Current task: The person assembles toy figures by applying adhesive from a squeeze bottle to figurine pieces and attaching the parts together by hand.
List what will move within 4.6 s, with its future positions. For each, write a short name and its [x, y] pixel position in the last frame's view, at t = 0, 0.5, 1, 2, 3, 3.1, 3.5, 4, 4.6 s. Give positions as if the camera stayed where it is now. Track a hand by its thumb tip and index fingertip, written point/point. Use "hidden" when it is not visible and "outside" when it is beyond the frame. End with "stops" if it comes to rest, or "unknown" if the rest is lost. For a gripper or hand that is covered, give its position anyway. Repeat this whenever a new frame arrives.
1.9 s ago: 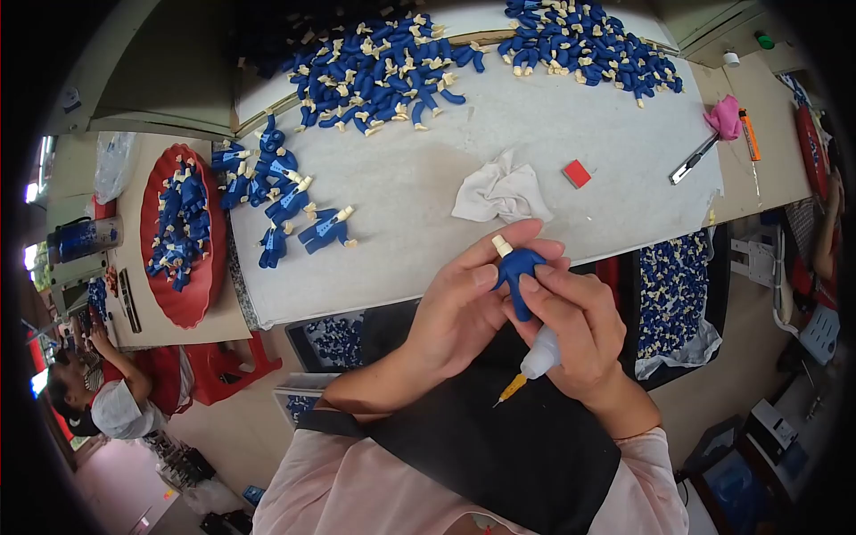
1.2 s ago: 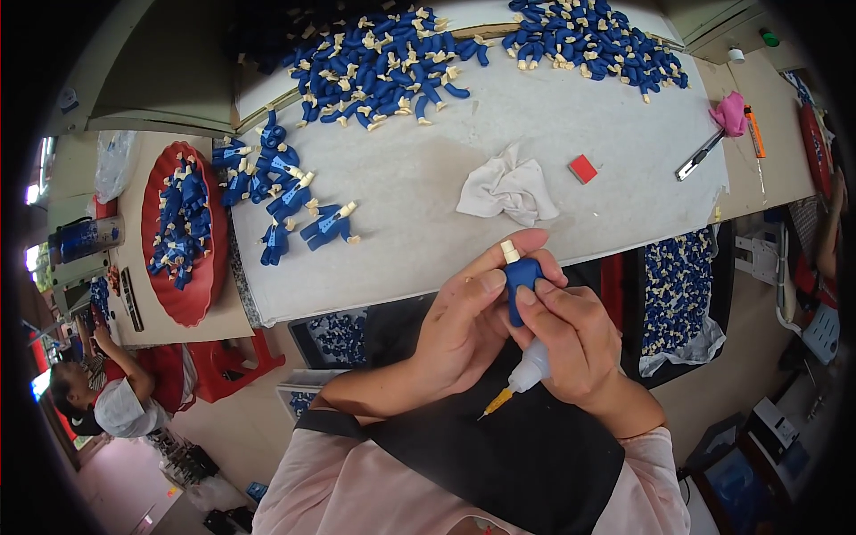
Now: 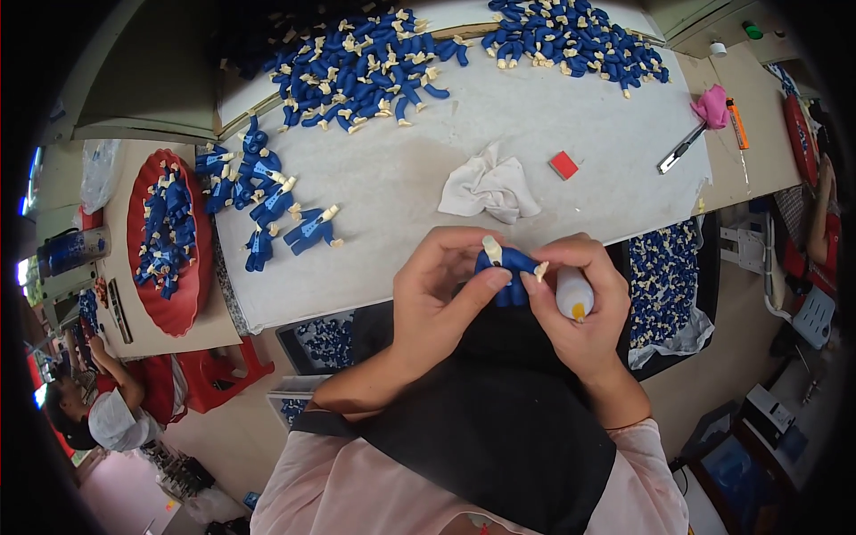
translucent glue bottle with yellow nozzle: [574, 293] [613, 274] [586, 311] [573, 298] [549, 304] [549, 305] [585, 238] [548, 320] [575, 333]
blue headless toy figurine: [506, 272] [500, 272] [520, 275] [516, 280] [497, 250] [498, 251] [502, 268] [512, 258] [516, 276]
left hand: [502, 276]/[498, 236] [487, 250]/[531, 242] [504, 286]/[505, 259] [496, 285]/[506, 268] [472, 235]/[517, 202] [473, 237]/[523, 206] [475, 256]/[530, 224] [470, 250]/[512, 213] [509, 320]/[519, 229]
right hand: [529, 278]/[539, 248] [561, 256]/[571, 225] [540, 285]/[550, 265] [529, 288]/[539, 279] [496, 292]/[527, 228] [505, 286]/[530, 232] [526, 251]/[515, 203] [519, 283]/[525, 233] [533, 292]/[530, 265]

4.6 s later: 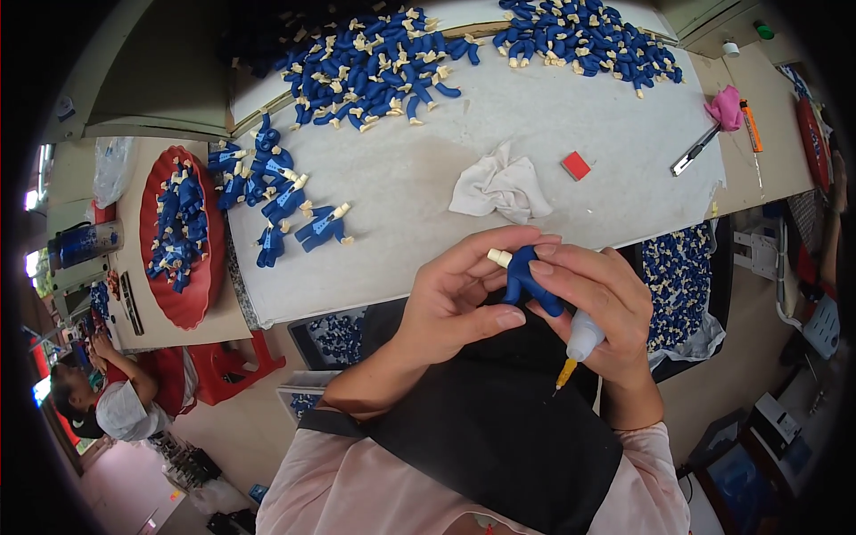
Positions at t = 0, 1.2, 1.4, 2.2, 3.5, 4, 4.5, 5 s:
translucent glue bottle with yellow nozzle: [583, 337] [592, 298] [582, 295] [595, 265] [582, 259] stops
blue headless toy figurine: [526, 277] [537, 260] [520, 263] [540, 257] [541, 261] [539, 250] stops
left hand: [517, 321]/[530, 230] [524, 295]/[517, 200] [522, 280]/[520, 199] [509, 261]/[516, 269] [533, 253]/[515, 272] [512, 240]/[506, 238] [504, 251]/[516, 239] [506, 256]/[518, 242]
right hand: [543, 294]/[540, 266] [538, 288]/[552, 238] [527, 286]/[540, 243] [547, 279]/[538, 236] [551, 250]/[547, 254] [560, 226]/[550, 238] [550, 240]/[550, 246] [552, 244]/[553, 247]

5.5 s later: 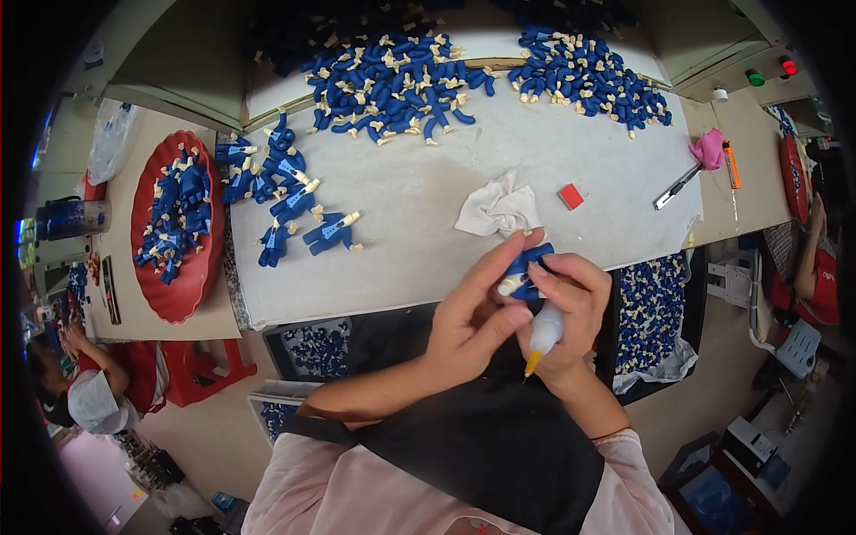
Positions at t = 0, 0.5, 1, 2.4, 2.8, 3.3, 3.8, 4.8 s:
translucent glue bottle with yellow nozzle: [544, 333] [582, 306] [571, 311] [588, 280] [531, 233] [604, 237] [658, 312] [598, 343]
blue headless toy figurine: [526, 272] [505, 279] [499, 270] [320, 224] stops
blue headless toy figurine: hidden hidden hidden hidden hidden [476, 39] [503, 257] [515, 271]
crumpled white cloth: [499, 207] [499, 207] [499, 207] [499, 207] [490, 206] [575, 190] stops
left hand: [528, 323]/[512, 231] [481, 275]/[506, 240] [486, 267]/[502, 244] [349, 228]/[335, 190] [437, 7]/outside [485, 46]/[475, 33] [495, 249]/[511, 229] [503, 276]/[525, 234]
right hand: [511, 288]/[533, 266] [529, 288]/[544, 251] [521, 288]/[537, 260] [544, 273]/[560, 237] [510, 255]/[519, 207] [591, 255]/[604, 199] [658, 337]/[680, 287] [551, 370]/[621, 333]

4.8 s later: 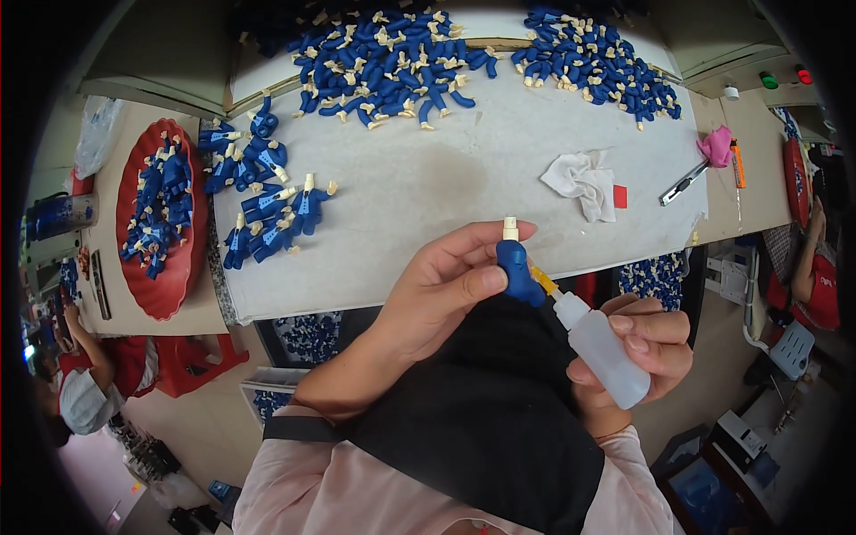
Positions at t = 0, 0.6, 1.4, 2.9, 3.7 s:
translucent glue bottle with yellow nozzle: [603, 352] [598, 353] [594, 353] [590, 341] [594, 91]
blue headless toy figurine: [516, 269] [522, 275] [514, 265] [523, 274] [465, 234]
left hand: [503, 276]/[527, 229] [506, 280]/[526, 231] [503, 274]/[519, 222] [508, 271]/[534, 235] [449, 240]/[465, 197]
right hand: [552, 378]/[627, 343] [543, 378]/[622, 347] [550, 375]/[625, 346] [545, 364]/[615, 331] [575, 92]/[583, 70]

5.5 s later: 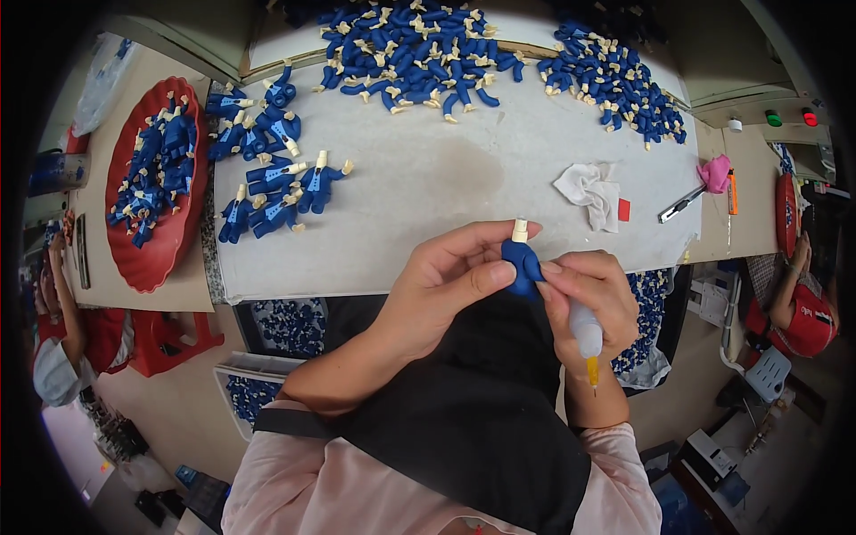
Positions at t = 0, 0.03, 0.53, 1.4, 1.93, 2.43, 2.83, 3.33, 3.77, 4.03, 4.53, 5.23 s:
translucent glue bottle with yellow nozzle: [586, 330] [586, 331] [575, 352] [561, 370] [554, 374] [524, 357] [595, 308] [607, 358] [595, 355] [592, 354] [589, 354] [581, 356]
blue headless toy figurine: [520, 265] [520, 265] [519, 273] [520, 288] [519, 288] [511, 266] [507, 272] [509, 287] [511, 289] [511, 289] [512, 289] [506, 271]
small blue toy arm with cream hand: [534, 269] [533, 269] [532, 281] [505, 294] [506, 301] [495, 266] hidden hidden hidden hidden hidden [484, 258]
left hand: [507, 271]/[523, 228] [507, 272]/[523, 228] [504, 290]/[525, 238] [497, 274]/[525, 240] [496, 279]/[524, 247] [503, 272]/[525, 234] [489, 258]/[518, 232] [492, 271]/[528, 245] [497, 273]/[531, 251] [496, 274]/[529, 249] [501, 276]/[522, 251] [503, 278]/[508, 240]
right hand: [533, 276]/[547, 265] [533, 276]/[547, 265] [537, 290]/[547, 280] [512, 331]/[546, 315] [515, 321]/[533, 315] [508, 308]/[517, 299] [572, 326]/[604, 287] [560, 385]/[626, 345] [543, 381]/[610, 346] [540, 377]/[609, 345] [540, 368]/[610, 343] [531, 371]/[596, 345]

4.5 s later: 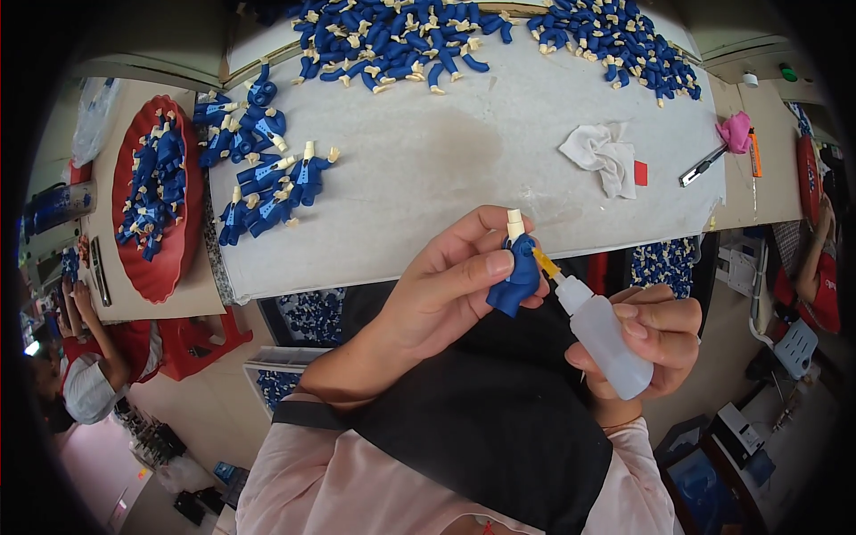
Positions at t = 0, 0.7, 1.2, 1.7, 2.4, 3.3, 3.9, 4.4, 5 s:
translucent glue bottle with yellow nozzle: [606, 340] [597, 341] [607, 336] [653, 246] [568, 54] [628, 207] [606, 284] [602, 290] [592, 296]
blue headless toy figurine: [518, 269] [510, 249] [514, 250] [487, 234] [462, 221] [503, 217] [524, 237] stops
small blue toy arm with cream hand: hidden [484, 236] [489, 236] hidden hidden [480, 203] [497, 226] [499, 235] [493, 243]
small blue toy arm with cream hand: hidden hidden hidden hidden [541, 69] [570, 184] [558, 241] [556, 245] [548, 248]
left hand: [503, 255]/[527, 225] [506, 257]/[510, 214] [511, 257]/[512, 213] [472, 230]/[487, 187] [442, 216]/[459, 175] [488, 214]/[496, 177] [517, 247]/[517, 204] [522, 253]/[522, 213] [517, 253]/[508, 223]
right hand: [553, 356]/[628, 327] [544, 358]/[612, 330] [550, 359]/[625, 321] [607, 259]/[672, 224] [555, 64]/[535, 35] [567, 196]/[568, 178] [552, 256]/[562, 233] [552, 258]/[563, 236] [544, 262]/[552, 235]

